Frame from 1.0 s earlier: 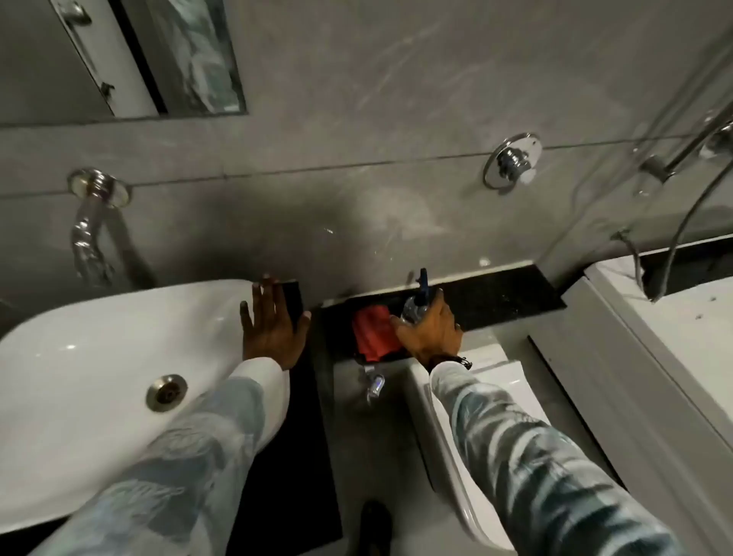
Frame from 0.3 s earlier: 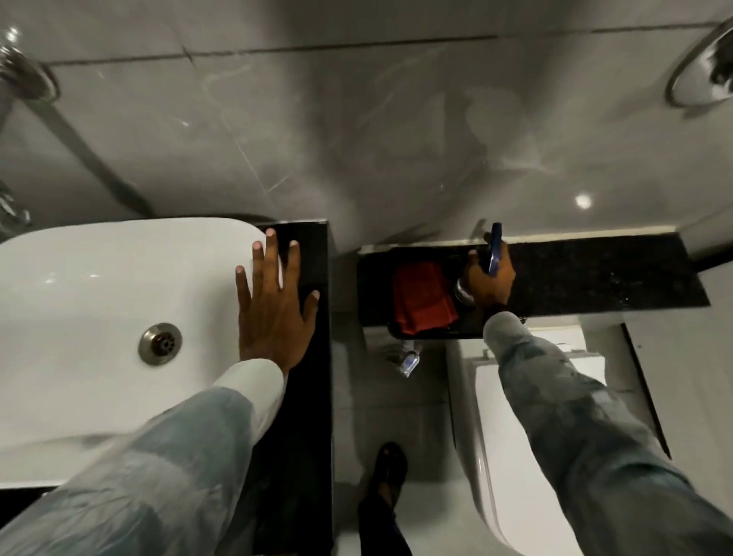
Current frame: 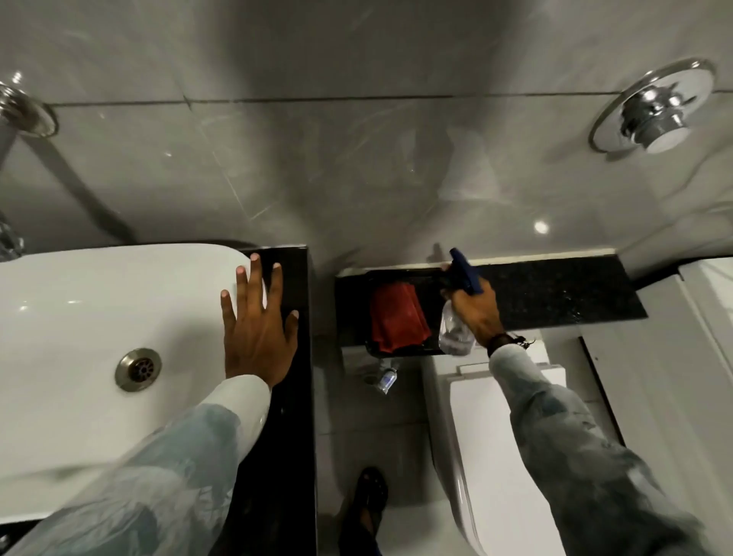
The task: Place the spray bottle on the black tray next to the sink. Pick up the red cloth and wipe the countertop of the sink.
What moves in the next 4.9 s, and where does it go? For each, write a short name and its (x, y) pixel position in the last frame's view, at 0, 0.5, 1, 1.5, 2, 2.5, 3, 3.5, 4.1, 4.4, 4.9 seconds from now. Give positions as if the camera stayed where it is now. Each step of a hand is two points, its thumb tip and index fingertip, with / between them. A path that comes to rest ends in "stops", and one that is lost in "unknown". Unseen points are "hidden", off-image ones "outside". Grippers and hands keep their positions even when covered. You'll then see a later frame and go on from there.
clear spray bottle with blue trigger: (458, 310) (431, 373) (452, 320) (446, 305) stops
folded red cloth: (397, 315) (397, 315) (397, 315) (397, 315) (397, 315) (400, 315) (386, 339) (341, 510) (292, 526) (284, 517) (232, 542)
left hand: (293, 309)/(271, 267) (293, 312)/(268, 266) (294, 312)/(269, 266) (298, 317)/(270, 266) (363, 303)/(365, 292) (385, 300)/(379, 292) (383, 321)/(378, 312) (311, 490)/(306, 472) (279, 539)/(266, 493) (305, 533)/(276, 487) outside/(230, 508)
right hand: (452, 298)/(448, 288) (414, 343)/(425, 347) (448, 302)/(455, 295) (439, 298)/(458, 298) (419, 323)/(428, 337) (395, 324)/(420, 342) (389, 357)/(387, 353) (350, 536)/(360, 548) (309, 430)/(328, 420) (207, 415)/(233, 347) (124, 434)/(170, 359)

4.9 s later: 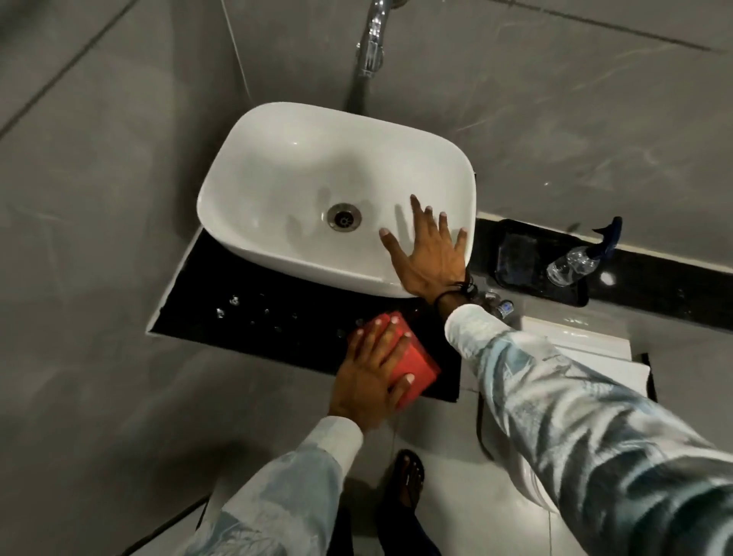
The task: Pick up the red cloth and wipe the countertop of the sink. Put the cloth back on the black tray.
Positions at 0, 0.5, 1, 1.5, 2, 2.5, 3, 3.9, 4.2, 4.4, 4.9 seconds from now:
folded red cloth: (399, 359) (378, 360) (227, 311) (330, 359) (271, 343) (334, 359) (347, 376) (560, 286) (538, 257) (531, 255) (583, 238)
left hand: (407, 375)/(402, 334) (386, 381)/(389, 338) (233, 316)/(214, 283) (342, 377)/(331, 335) (285, 355)/(260, 325) (293, 354)/(285, 330) (322, 360)/(335, 354) (549, 254)/(552, 249) (533, 234)/(539, 229) (518, 235)/(526, 230) (583, 155)/(588, 148)
right hand: (384, 231)/(415, 197) (385, 235)/(413, 201) (388, 234)/(417, 206) (390, 234)/(414, 208) (391, 234)/(415, 203) (424, 297)/(440, 299) (351, 388)/(370, 338) (555, 299)/(548, 312) (540, 274)/(538, 279) (536, 273)/(535, 277) (622, 215)/(619, 221)

